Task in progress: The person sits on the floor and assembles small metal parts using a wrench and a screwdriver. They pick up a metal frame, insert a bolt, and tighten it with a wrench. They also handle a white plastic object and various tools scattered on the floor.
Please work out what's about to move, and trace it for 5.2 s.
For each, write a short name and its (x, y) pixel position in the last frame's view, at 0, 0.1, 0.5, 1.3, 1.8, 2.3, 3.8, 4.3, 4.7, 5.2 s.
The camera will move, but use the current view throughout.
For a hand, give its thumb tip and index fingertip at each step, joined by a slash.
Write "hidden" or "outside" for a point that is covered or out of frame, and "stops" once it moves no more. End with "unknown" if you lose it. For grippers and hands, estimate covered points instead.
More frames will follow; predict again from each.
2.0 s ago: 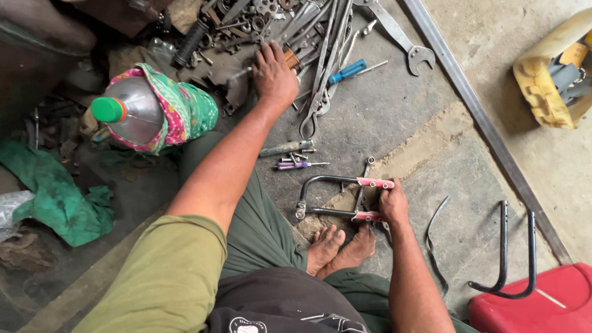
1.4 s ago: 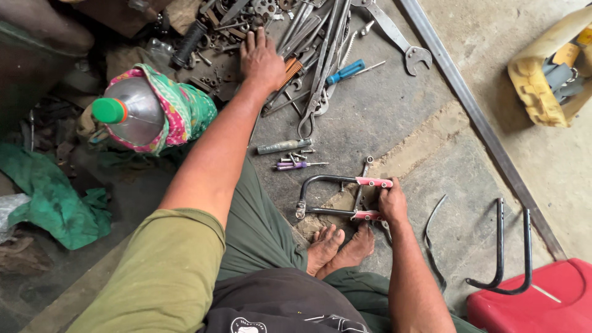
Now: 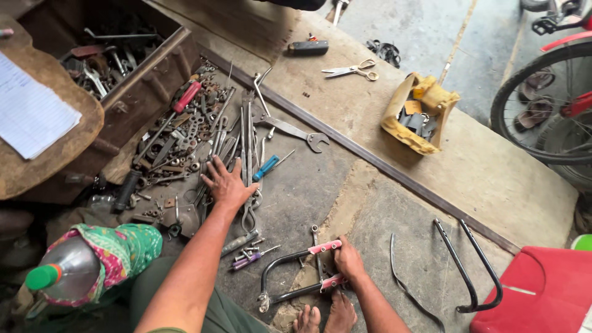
long steel tongs: (248, 166) (247, 164) (265, 172) (269, 168) (264, 172) (264, 172) (264, 172) (264, 172) (264, 172) (283, 171)
flat steel hook spanner: hidden hidden (252, 131) (252, 131) (255, 112) (282, 103) (287, 135) stops
metal kickstand with orange springs: hidden hidden (230, 178) (232, 183) hidden hidden (225, 183) (225, 183) (219, 181) (215, 182)
left hand: (258, 187)/(238, 158) (252, 188)/(239, 159) (249, 199)/(246, 175) (256, 194)/(247, 173) (261, 193)/(247, 167) (263, 195)/(247, 172) (275, 227)/(276, 206) (220, 191)/(205, 172) (218, 186)/(203, 170) (271, 208)/(270, 188)
right hand: (338, 247)/(338, 236) (337, 247)/(338, 237) (336, 245)/(338, 232) (359, 230)/(358, 226) (251, 127)/(261, 103) (267, 117)/(294, 98) (305, 163)/(316, 146) (305, 165)/(318, 148) (308, 167)/(318, 151) (305, 165)/(315, 147)

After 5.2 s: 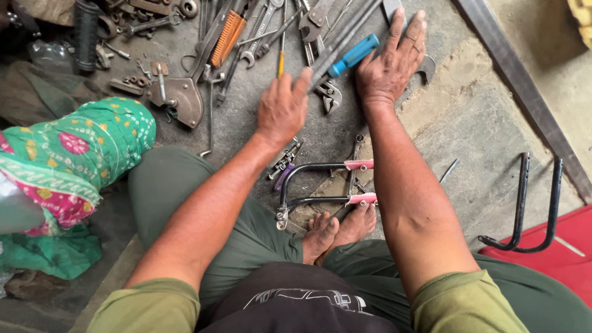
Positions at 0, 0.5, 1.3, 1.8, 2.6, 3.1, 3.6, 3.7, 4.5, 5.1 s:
long steel tongs: (338, 46) (288, 46) stops
metal kickstand with orange springs: (227, 39) (237, 27) (267, 50) (267, 50) (245, 51) (247, 55) (267, 52) stops
flat multi-hole spanner: hidden hidden outside (258, 1) outside stops
left hand: (306, 94)/(309, 64) (266, 54)/(236, 24) outside outside (280, 7)/(275, 7) (321, 42)/outside (312, 53)/outside (306, 72)/(279, 25) (293, 69)/(273, 24) (293, 69)/(271, 25)
right hand: (374, 31)/outside (376, 41)/(406, 4) (378, 39)/(410, 5) (377, 40)/(408, 5) (380, 38)/(411, 4) (381, 38)/(409, 5) (378, 43)/(406, 10) stops

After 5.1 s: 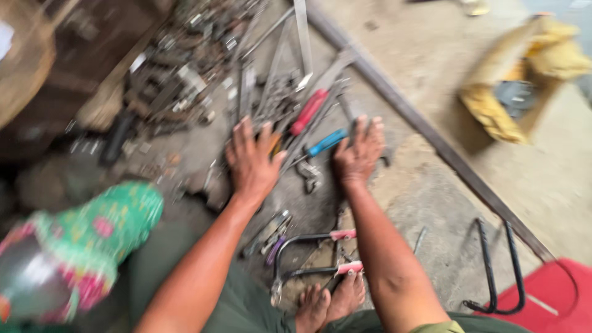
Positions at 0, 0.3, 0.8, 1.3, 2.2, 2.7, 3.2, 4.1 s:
black U-shaped metal frame with pink ends: (314, 256) (314, 256) (314, 256) (314, 256) (314, 256) (314, 256) (314, 256) (312, 238)
blue-handled screwdriver: (327, 142) (327, 142) (327, 142) (327, 142) (260, 99) hidden hidden (276, 84)
long steel tongs: (305, 134) (305, 134) (305, 134) (305, 134) (247, 115) (247, 124) (248, 132) (248, 132)
small steel pliers: (378, 280) (378, 280) (378, 280) (378, 280) (378, 280) (378, 280) (378, 280) (435, 272)
metal kickstand with orange springs: (274, 144) (274, 144) (274, 144) (274, 144) (223, 107) (225, 114) (226, 120) (226, 120)
left hand: (283, 156)/(266, 125) (274, 149)/(257, 121) (403, 70)/(407, 28) (281, 180)/(271, 144) (233, 126)/(214, 90) unknown
right hand: (345, 138)/(364, 115) (338, 135)/(359, 115) (339, 130)/(363, 109) stops

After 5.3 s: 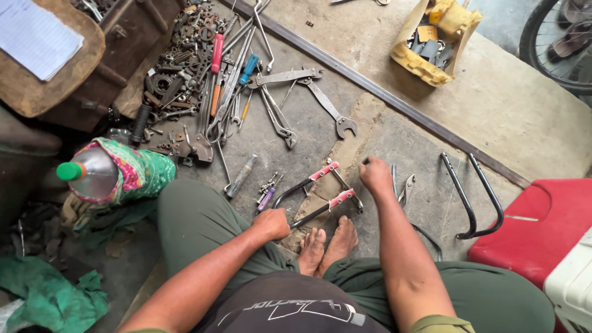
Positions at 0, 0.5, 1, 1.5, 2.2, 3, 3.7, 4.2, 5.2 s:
black U-shaped metal frame with pink ends: (313, 197) (310, 198) (301, 200) stops
bottle wrapped in green patterned cloth: (118, 172) (118, 172) (118, 172) (118, 172) (118, 172) (118, 172) (41, 266) (70, 307) (70, 288)
blue-handled screwdriver: (248, 69) (248, 69) (248, 69) (248, 69) (287, 79) (302, 82) stops
red-handled screwdriver: (217, 53) (217, 53) (217, 53) (217, 53) (270, 66) (278, 67) stops
long steel tongs: (229, 88) (229, 88) (229, 88) (232, 72) (269, 83) (275, 103) stops
groove-joint pliers: (278, 118) (278, 118) (278, 118) (278, 118) (282, 124) (272, 130) stops
metal kickstand with orange springs: (216, 100) (216, 100) (216, 100) (218, 106) (256, 112) (265, 113) stops
bundle of brown rags: hidden hidden (97, 146) (97, 146) (97, 146) (97, 146) (97, 146) (97, 146) (58, 201)
left hand: (282, 225)/(279, 220) (288, 204)/(277, 200) (249, 151)/(245, 146) (246, 115)/(219, 82) (267, 123)/(264, 94) (125, 164)/(59, 156) (5, 271)/outside (29, 332)/outside unknown
right hand: (359, 164)/(366, 160) (322, 142)/(327, 131) (306, 118)/(322, 104) (310, 120)/(324, 106) (315, 121)/(327, 105) stops

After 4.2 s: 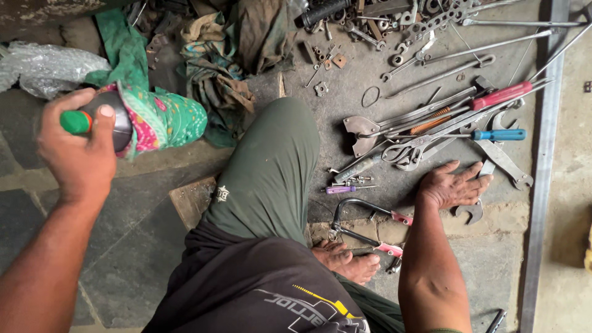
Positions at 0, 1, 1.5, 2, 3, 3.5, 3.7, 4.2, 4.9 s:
bottle wrapped in green patterned cloth: (141, 120) (156, 119) stops
bundle of brown rags: (236, 51) (187, 44) (164, 41) (192, 55) stops
black ribbed handle grip: (322, 11) (322, 11) (322, 11) (322, 11) (302, 42) (290, 42) stops

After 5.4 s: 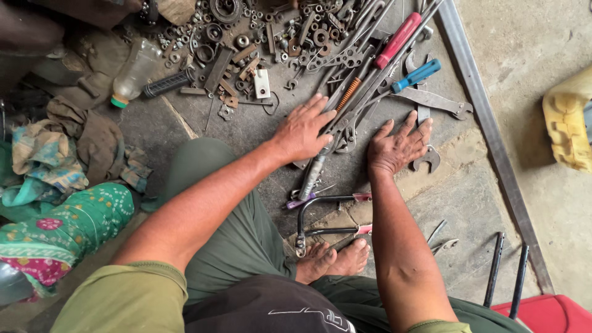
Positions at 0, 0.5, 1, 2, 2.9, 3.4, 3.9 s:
black U-shaped metal frame with pink ends: (331, 216) (331, 216) (331, 216) (361, 249) (342, 294) outside outside
left hand: (329, 137)/(332, 111) (328, 131)/(331, 110) (287, 41)/(290, 38) (340, 208)/(332, 206) (300, 275)/(306, 252) (207, 324)/(193, 305) (297, 305)/(307, 287)
right hand: (389, 122)/(416, 112) (389, 122)/(416, 113) (389, 119)/(415, 110) (345, 227)/(350, 210) (364, 242)/(362, 229) (377, 245)/(378, 235) outside

